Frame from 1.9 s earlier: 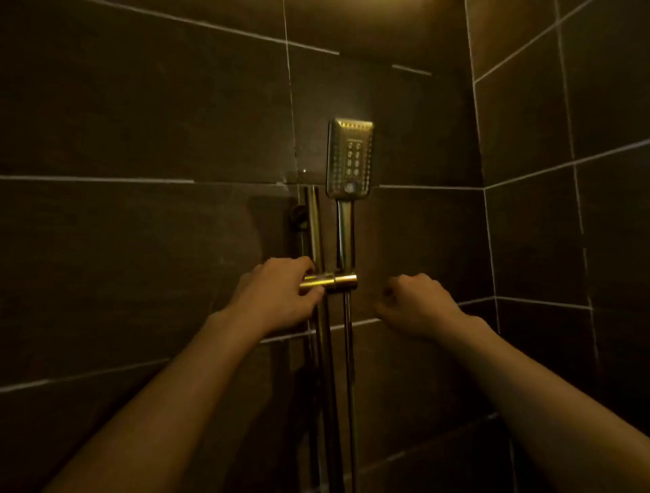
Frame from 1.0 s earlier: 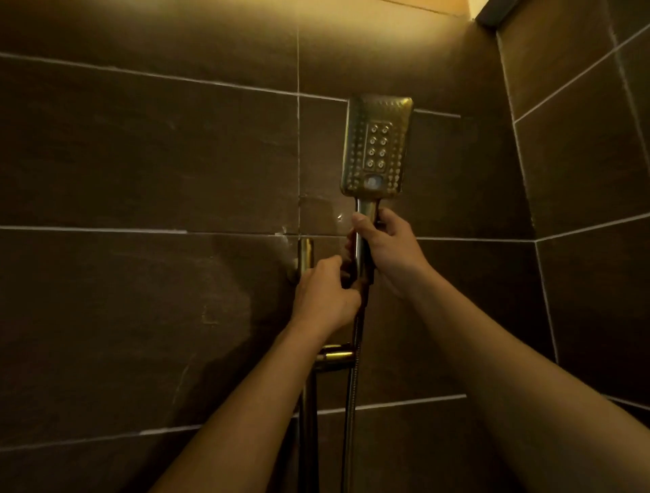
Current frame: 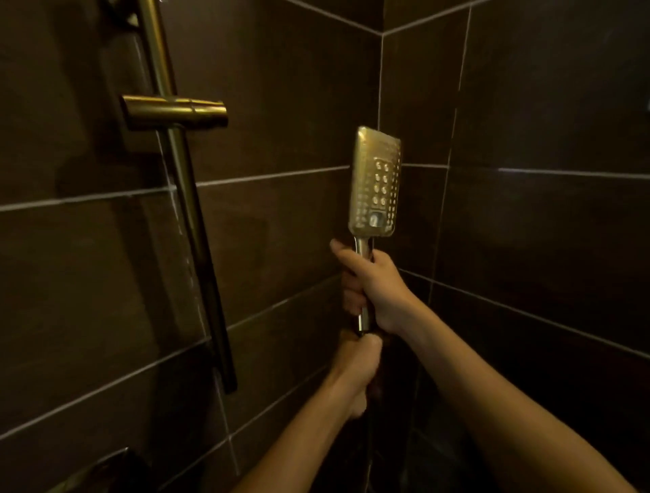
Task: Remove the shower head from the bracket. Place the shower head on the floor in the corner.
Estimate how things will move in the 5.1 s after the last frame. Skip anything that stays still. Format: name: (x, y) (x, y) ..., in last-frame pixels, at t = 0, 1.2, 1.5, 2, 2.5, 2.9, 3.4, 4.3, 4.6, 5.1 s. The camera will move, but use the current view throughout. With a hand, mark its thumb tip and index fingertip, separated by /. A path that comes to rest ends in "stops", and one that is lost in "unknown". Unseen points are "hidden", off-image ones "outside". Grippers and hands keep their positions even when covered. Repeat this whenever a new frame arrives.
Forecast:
rectangular metal shower head: (373, 211) (431, 306) (457, 302) (483, 306) (473, 307) (467, 313) (482, 310) (498, 317) (492, 314) (499, 315)
flexible metal shower hose: (370, 427) outside outside outside outside outside outside outside outside outside
left hand: (382, 335)/(380, 336) (466, 414)/(466, 429) (475, 413)/(458, 420) (473, 418)/(467, 431) (483, 420)/(474, 433) (484, 437)/(489, 454) (488, 434)/(475, 432) (473, 433)/(477, 450) (483, 433)/(484, 448) (507, 464)/(513, 474)
right hand: (333, 249)/(348, 267) (432, 356)/(421, 349) (453, 355)/(444, 352) (451, 367)/(451, 345) (463, 369)/(454, 355) (457, 379)/(454, 368) (484, 386)/(457, 353) (463, 381)/(452, 377) (470, 379)/(461, 361) (468, 396)/(472, 366)

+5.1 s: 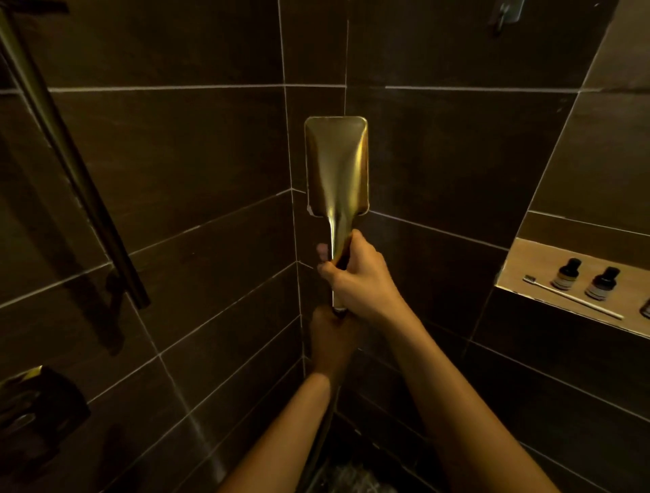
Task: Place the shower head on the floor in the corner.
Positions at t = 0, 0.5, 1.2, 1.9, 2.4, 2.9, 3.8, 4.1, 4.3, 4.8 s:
rectangular metal shower head: (339, 195) (318, 196) (335, 194) (338, 204) (364, 202) (380, 213) (350, 355) (354, 439) (355, 482) outside
flexible metal shower hose: (329, 415) (324, 416) (317, 415) (334, 425) (329, 424) (322, 419) (246, 463) (275, 489) outside outside
left hand: (360, 316)/(361, 320) (349, 303)/(350, 310) (343, 305)/(346, 308) (365, 323)/(359, 320) (359, 314)/(356, 318) (348, 313)/(353, 315) (333, 409)/(328, 430) (333, 475)/outside outside outside
right hand: (321, 264)/(327, 243) (316, 253)/(311, 238) (319, 257)/(311, 248) (327, 241)/(323, 258) (331, 243)/(326, 248) (329, 245)/(331, 264) (349, 367)/(345, 383) (352, 449)/(348, 461) outside outside

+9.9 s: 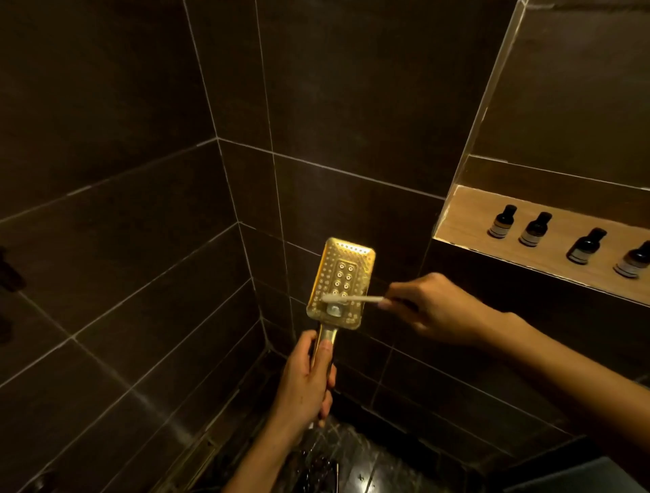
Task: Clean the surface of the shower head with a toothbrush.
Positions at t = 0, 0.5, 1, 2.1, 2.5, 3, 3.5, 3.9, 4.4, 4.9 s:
rectangular metal shower head: (337, 305) (331, 309) (331, 310) (326, 303) (325, 300) (325, 301) (323, 300) (326, 306) (331, 309) (331, 310)
white toothbrush: (372, 299) (367, 297) (387, 259) (369, 303) (371, 302) (395, 260) (391, 273) (402, 257) (388, 290) (375, 298)
left hand: (331, 340)/(337, 348) (325, 342)/(332, 350) (327, 344)/(332, 353) (323, 340)/(327, 351) (322, 340)/(327, 349) (324, 341)/(325, 354) (322, 338)/(324, 351) (325, 343)/(326, 354) (326, 346)/(330, 358) (326, 345)/(332, 354)
right hand: (386, 301)/(383, 305) (382, 297)/(380, 302) (396, 268)/(394, 270) (386, 305)/(381, 306) (390, 304)/(385, 304) (411, 271)/(404, 273) (408, 279)/(405, 283) (417, 265)/(413, 267) (402, 294)/(399, 293) (394, 299)/(389, 301)

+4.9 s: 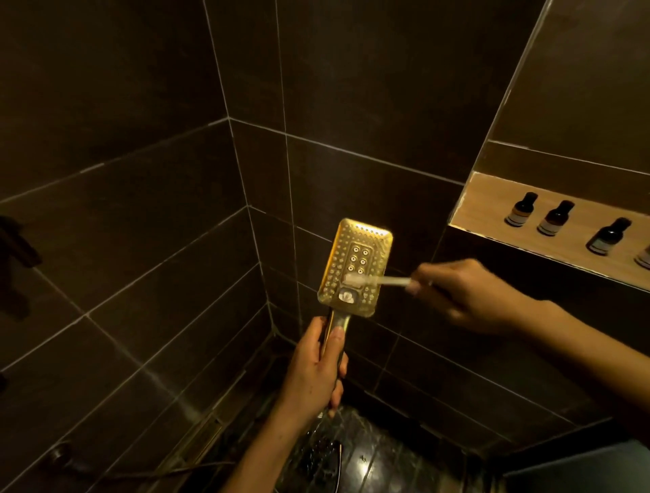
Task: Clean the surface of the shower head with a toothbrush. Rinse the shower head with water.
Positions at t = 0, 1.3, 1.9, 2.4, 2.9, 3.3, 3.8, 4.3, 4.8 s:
rectangular metal shower head: (348, 293) (330, 297) (345, 279) (435, 264) (446, 262) (429, 266) (373, 301) (346, 371) (358, 432)
flexible metal shower hose: (201, 466) (201, 466) (201, 466) (201, 466) (201, 466) (201, 466) (201, 466) (201, 466) (301, 449)
white toothbrush: (394, 282) (348, 298) (409, 233) (514, 224) (510, 230) (515, 231) (515, 231) hidden hidden
left hand: (343, 328)/(349, 336) (318, 331)/(324, 335) (343, 313)/(349, 317) (436, 291)/(445, 292) (448, 287)/(454, 288) (430, 291)/(434, 297) (364, 353)/(366, 353) (340, 412)/(343, 408) (346, 453)/(340, 452)
right hand: (414, 283)/(408, 286) (365, 298)/(365, 298) (424, 245)/(415, 238) (520, 229)/(516, 224) (517, 231)/(514, 226) (463, 264)/(458, 267) (367, 318)/(365, 313) (341, 393)/(341, 392) (356, 452)/(356, 449)

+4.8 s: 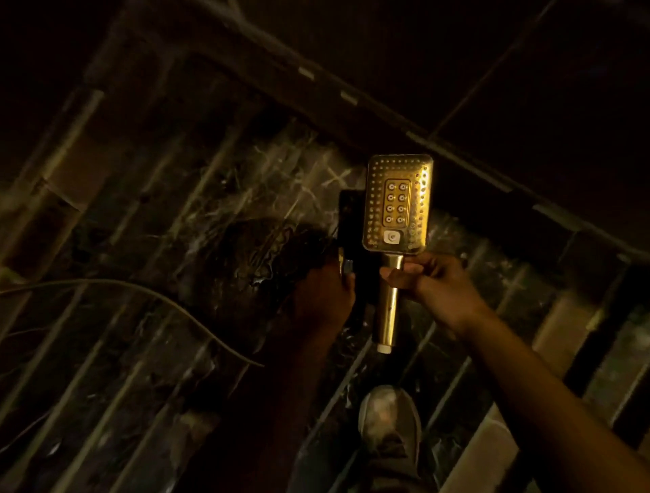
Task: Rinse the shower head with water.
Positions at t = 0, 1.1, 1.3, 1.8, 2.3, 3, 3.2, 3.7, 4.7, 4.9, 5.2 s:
flexible metal shower hose: (178, 307) outside outside outside outside outside outside hidden outside outside outside

